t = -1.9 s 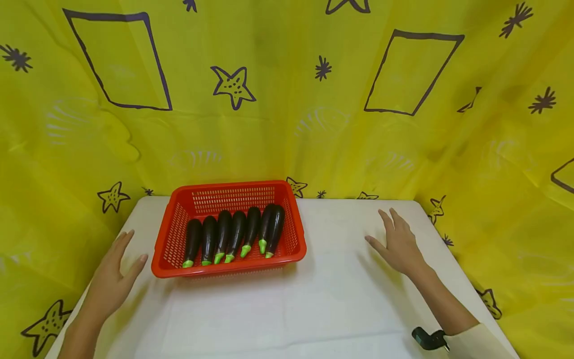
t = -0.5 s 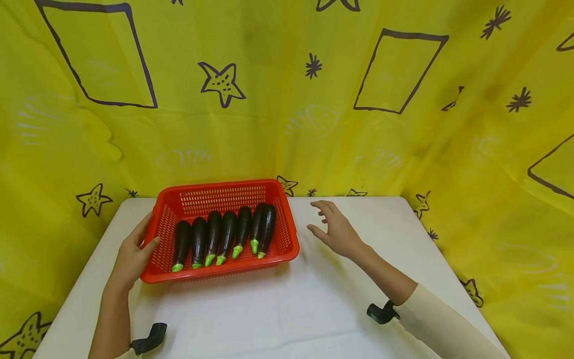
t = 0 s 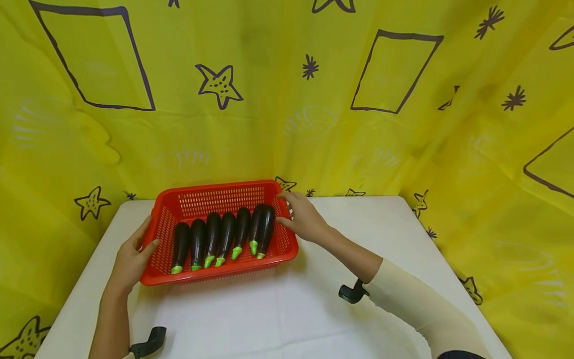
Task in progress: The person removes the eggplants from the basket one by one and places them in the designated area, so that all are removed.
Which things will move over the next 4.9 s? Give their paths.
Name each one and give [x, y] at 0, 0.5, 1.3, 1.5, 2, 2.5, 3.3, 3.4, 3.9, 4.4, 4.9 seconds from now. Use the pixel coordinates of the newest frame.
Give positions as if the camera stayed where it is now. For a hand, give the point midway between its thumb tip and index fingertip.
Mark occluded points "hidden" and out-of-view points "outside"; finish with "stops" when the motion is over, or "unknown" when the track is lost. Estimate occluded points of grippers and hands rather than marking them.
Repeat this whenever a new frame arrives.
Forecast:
dark purple eggplant with green stem: [266, 231] [266, 231] [266, 231] [266, 231] [266, 231] [265, 234] [264, 239] [263, 239] [257, 240] [249, 239] [228, 234]
dark purple eggplant with green stem: [242, 231] [242, 231] [242, 231] [242, 231] [237, 224] [233, 230] [233, 230] [233, 230] [223, 230] [215, 230] [198, 235]
dark purple eggplant with green stem: [257, 226] [257, 226] [255, 238] [254, 237] [246, 230] [244, 233] [240, 237] [240, 237] [235, 235] [228, 236] [211, 226]
dark purple eggplant with green stem: [226, 237] [226, 237] [226, 237] [226, 237] [220, 234] [218, 236] [218, 236] [218, 236] [208, 237] [202, 239] [187, 245]
dark purple eggplant with green stem: [213, 238] [213, 238] [213, 238] [213, 238] [211, 243] [210, 242] [210, 242] [210, 242] [204, 257] hidden hidden
right hand: [280, 209] [267, 213] [267, 219] [264, 220] [260, 224] unknown

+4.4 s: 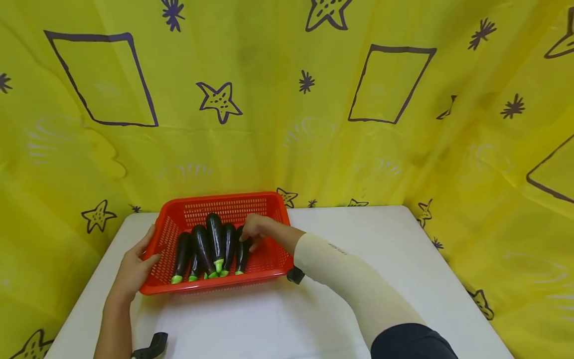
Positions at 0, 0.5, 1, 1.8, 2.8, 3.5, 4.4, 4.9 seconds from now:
dark purple eggplant with green stem: [242, 249] [223, 246] [221, 244] [223, 243] [225, 245] [228, 242] [231, 234] [238, 224]
dark purple eggplant with green stem: [215, 240] [198, 246] stops
dark purple eggplant with green stem: [229, 246] [212, 237] stops
dark purple eggplant with green stem: [203, 249] [189, 256] stops
right hand: [244, 237] [234, 239] [234, 239] [227, 234] [227, 235] [230, 233] [235, 219] [242, 211]

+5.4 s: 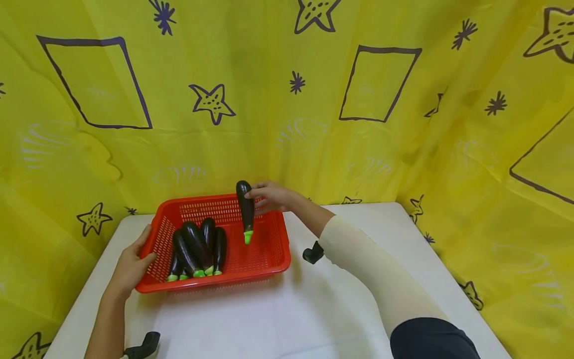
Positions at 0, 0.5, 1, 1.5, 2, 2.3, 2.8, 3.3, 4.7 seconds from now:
dark purple eggplant with green stem: [247, 209] [267, 200] [285, 200] [294, 207] [295, 218] [297, 227] [302, 234] stops
right hand: [251, 196] [271, 188] [293, 188] [305, 195] [308, 205] [308, 213] [309, 221] [308, 222] [304, 223]

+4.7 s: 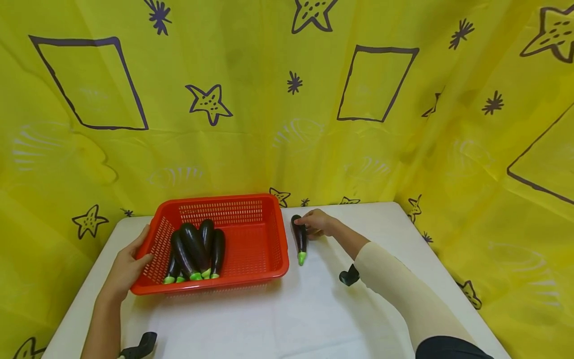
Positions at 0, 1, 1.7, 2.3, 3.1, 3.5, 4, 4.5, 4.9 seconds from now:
right hand: [303, 224] [306, 201] [270, 196] [237, 199] [221, 206] [210, 215] [200, 224] [194, 231] [194, 232]

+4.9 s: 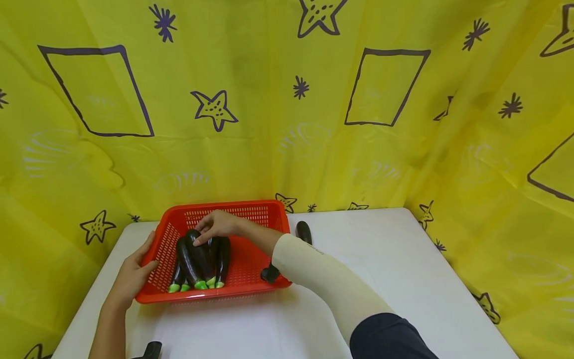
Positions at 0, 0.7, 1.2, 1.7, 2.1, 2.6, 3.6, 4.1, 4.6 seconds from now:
dark purple eggplant with green stem: [201, 254] [202, 253] [206, 248] [222, 239] [239, 228] [254, 218] [294, 204] [307, 213] [316, 221]
right hand: [199, 238] [201, 236] [207, 227] [223, 220] [240, 210] [258, 199] [296, 187] [311, 192] [320, 202]

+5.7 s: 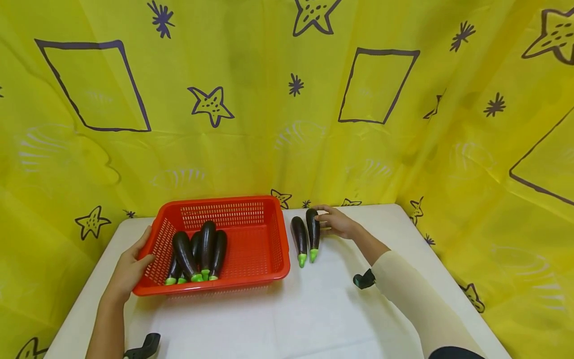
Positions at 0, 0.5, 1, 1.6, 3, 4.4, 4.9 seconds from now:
right hand: [319, 213] [318, 219] [316, 221] [317, 219] [294, 202] [248, 207] [241, 207]

